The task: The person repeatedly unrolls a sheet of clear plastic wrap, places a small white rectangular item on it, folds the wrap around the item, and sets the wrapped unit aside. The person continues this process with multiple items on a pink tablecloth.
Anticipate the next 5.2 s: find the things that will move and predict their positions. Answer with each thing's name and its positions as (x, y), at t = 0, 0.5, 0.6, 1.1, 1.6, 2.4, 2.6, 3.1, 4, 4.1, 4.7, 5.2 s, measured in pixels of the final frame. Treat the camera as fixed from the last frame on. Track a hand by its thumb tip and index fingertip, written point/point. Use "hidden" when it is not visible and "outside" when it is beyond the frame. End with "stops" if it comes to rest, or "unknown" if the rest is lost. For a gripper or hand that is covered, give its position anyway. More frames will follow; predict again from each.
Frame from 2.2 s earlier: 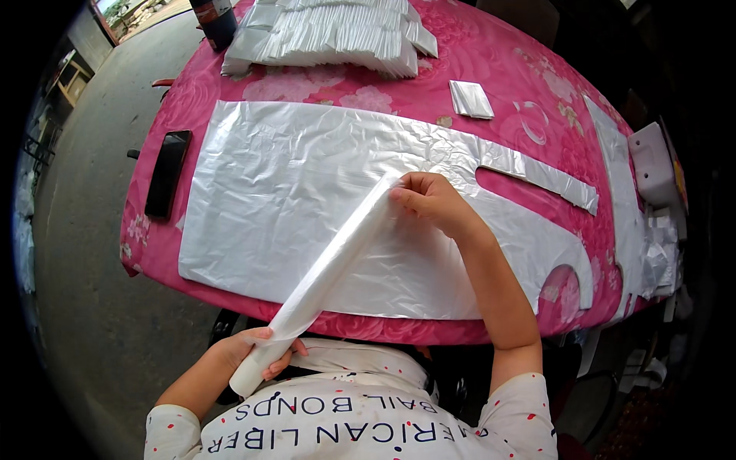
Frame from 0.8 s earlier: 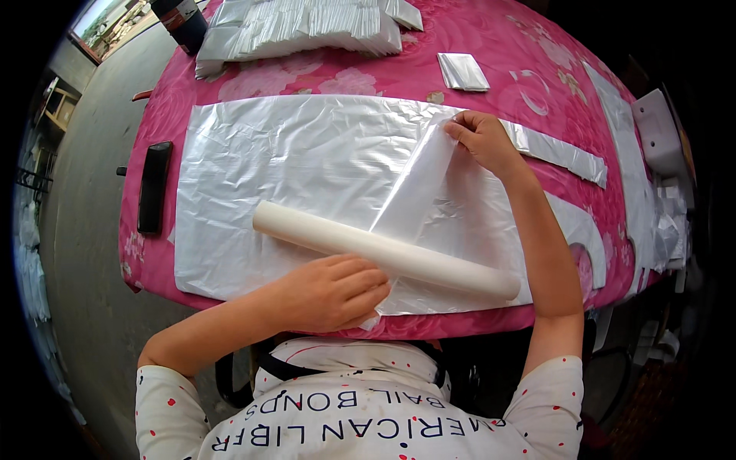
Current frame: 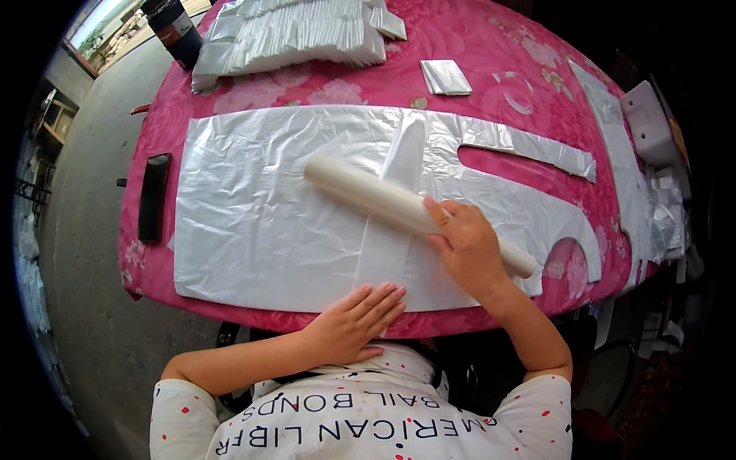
white rolling tube: (420, 216) (405, 267) (394, 273) (408, 139) stops
thin white plastic apron: (389, 230) (391, 225) (392, 226) (390, 230) (390, 247) (395, 203) (392, 204) (394, 203) (389, 246) (389, 247) (385, 219) (391, 219)
left hand: (385, 350)/(399, 302) (377, 330)/(406, 306) (379, 330)/(408, 308) (375, 336)/(402, 317) (365, 313)/(390, 283) (392, 284)/(394, 227) (395, 287)/(388, 230) (376, 260)/(388, 219) (365, 285)/(388, 262) (366, 283)/(387, 260) (368, 230)/(349, 181) (408, 256)/(390, 193)
right hand: (439, 237)/(433, 197) (432, 278)/(419, 247) (414, 281)/(395, 256) (419, 156)/(408, 127) (408, 292)/(391, 271) (402, 224)/(411, 242) (401, 242)/(412, 229) (411, 241)/(398, 206) (406, 272)/(395, 262) (408, 270)/(398, 259) (399, 222)/(411, 240) (398, 224)/(410, 240)

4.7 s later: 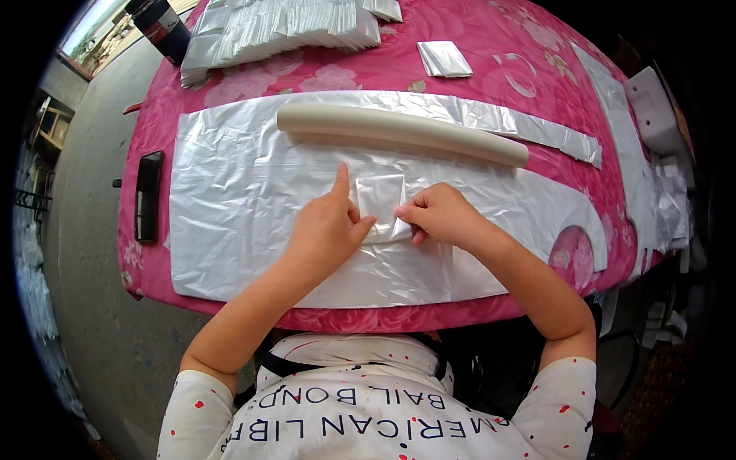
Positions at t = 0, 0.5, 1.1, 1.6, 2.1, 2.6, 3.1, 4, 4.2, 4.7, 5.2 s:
white rolling tube: (404, 130) (404, 130) (404, 130) (404, 130) (404, 130) (404, 130) (399, 207) (445, 230) stops
thin white plastic apron: (382, 209) (389, 209) (386, 209) (268, 313) (355, 187) (455, 61) stops
translucent plastic scrap: hidden hidden hidden hidden hidden hidden hidden (570, 243) (492, 212) (241, 277) hidden
left hand: (365, 221)/(343, 171) (408, 247)/(387, 181) (356, 268)/(338, 212) (286, 329)/(295, 325) (300, 323)/(301, 307) (306, 317)/(310, 303) (404, 276)/(404, 212) (453, 290)/(464, 235) (449, 272)/(446, 226) (240, 232)/(245, 228) (374, 239)/(391, 202)
right hand: (397, 212)/(410, 230) (397, 213)/(410, 230) (404, 233)/(406, 208) (268, 339)/(256, 291) (386, 169)/(388, 165) (463, 69)/(471, 64) (438, 266)/(436, 224) (569, 219)/(572, 213) (462, 288)/(459, 246) (439, 333)/(461, 319) (437, 336)/(443, 325)

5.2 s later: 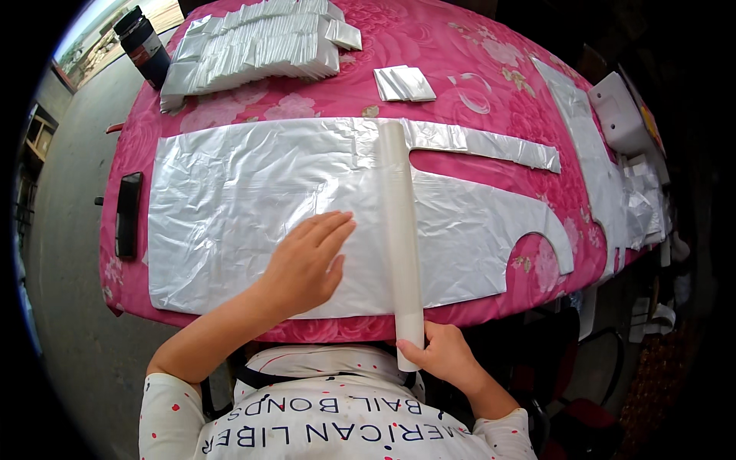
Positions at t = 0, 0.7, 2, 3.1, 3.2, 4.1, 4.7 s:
white rolling tube: (403, 244) (400, 248) (398, 249) (398, 249) (398, 249) (293, 272) (192, 263)
thin white plastic apron: (336, 205) (344, 210) (330, 210) (337, 211) (337, 211) (304, 221) (212, 216)
right hand: (398, 345)/(406, 335) (397, 153)/(392, 172) (212, 307)/(202, 277) (568, 169)/(576, 173) (567, 171)/(577, 173) (258, 322)/(239, 286) (195, 294)/(176, 263)

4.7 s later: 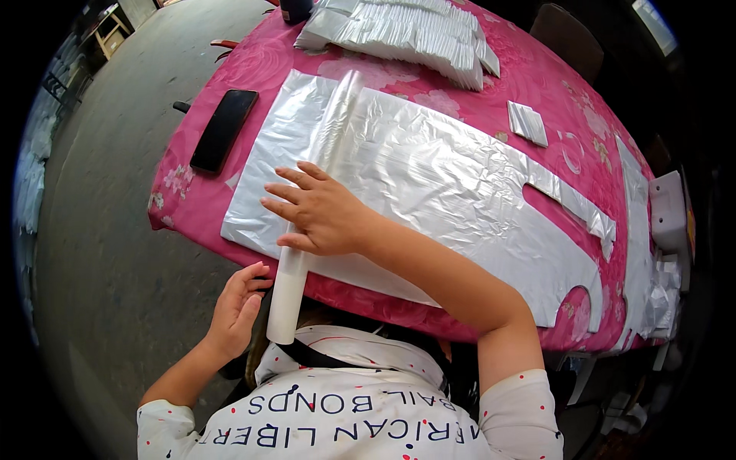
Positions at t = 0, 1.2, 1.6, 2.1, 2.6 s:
white rolling tube: (309, 205) (421, 179) (432, 180) (386, 258) (370, 271)
thin white plastic apron: (321, 167) (417, 148) (431, 150) (395, 243) (387, 249)
left hand: (258, 297)/(260, 264) (368, 313)/(379, 293) (374, 274)/(384, 265) (325, 318)/(332, 332) (312, 324)/(323, 337)
right hand: (284, 238)/(271, 198) (411, 176)/(370, 164) (386, 195)/(382, 184) (486, 157)/(479, 153) (462, 186)/(459, 190)

